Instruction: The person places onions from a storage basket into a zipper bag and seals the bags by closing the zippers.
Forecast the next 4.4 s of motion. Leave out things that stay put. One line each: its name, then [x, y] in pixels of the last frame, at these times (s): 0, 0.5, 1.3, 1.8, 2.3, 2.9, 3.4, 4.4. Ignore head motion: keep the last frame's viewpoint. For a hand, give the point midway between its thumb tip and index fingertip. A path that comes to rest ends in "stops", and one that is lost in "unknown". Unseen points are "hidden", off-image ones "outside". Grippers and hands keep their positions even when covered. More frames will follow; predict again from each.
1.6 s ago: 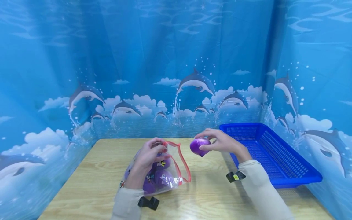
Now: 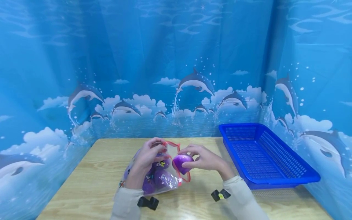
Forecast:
purple onion: [183, 163] [182, 165] [179, 168] [182, 169] [189, 174] [178, 162] [181, 144] [191, 143]
clear zipper bag of onions: [159, 170] [159, 170] [160, 169] [163, 170] [169, 171] [170, 166] [178, 155] [182, 153]
left hand: [165, 146] [165, 146] [164, 145] [161, 142] [165, 143] [155, 135] [159, 145] [152, 136]
right hand: [180, 160] [180, 163] [180, 166] [184, 158] [183, 149] [194, 136] [202, 131] [216, 126]

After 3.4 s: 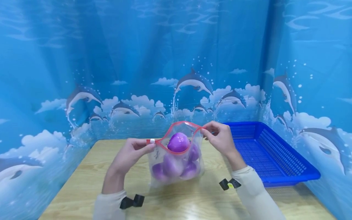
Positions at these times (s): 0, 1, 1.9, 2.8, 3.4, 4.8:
purple onion: [179, 144] [189, 143] [193, 149] stops
clear zipper bag of onions: [177, 155] [181, 153] [184, 158] stops
left hand: [157, 145] [150, 136] [154, 136] [156, 135] [157, 136] [154, 134]
right hand: [200, 130] [215, 125] [192, 120] [159, 133] [161, 134] [171, 134]

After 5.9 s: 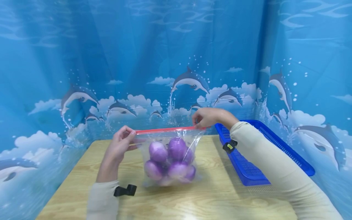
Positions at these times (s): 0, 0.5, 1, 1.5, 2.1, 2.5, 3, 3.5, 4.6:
purple onion: [178, 149] [176, 148] [177, 146] [176, 142] [178, 138] stops
left hand: [135, 133] [135, 132] [151, 140] [152, 150] [153, 145] [155, 145] stops
right hand: [195, 129] [198, 129] [194, 128] [186, 147] [185, 142] [187, 143] stops

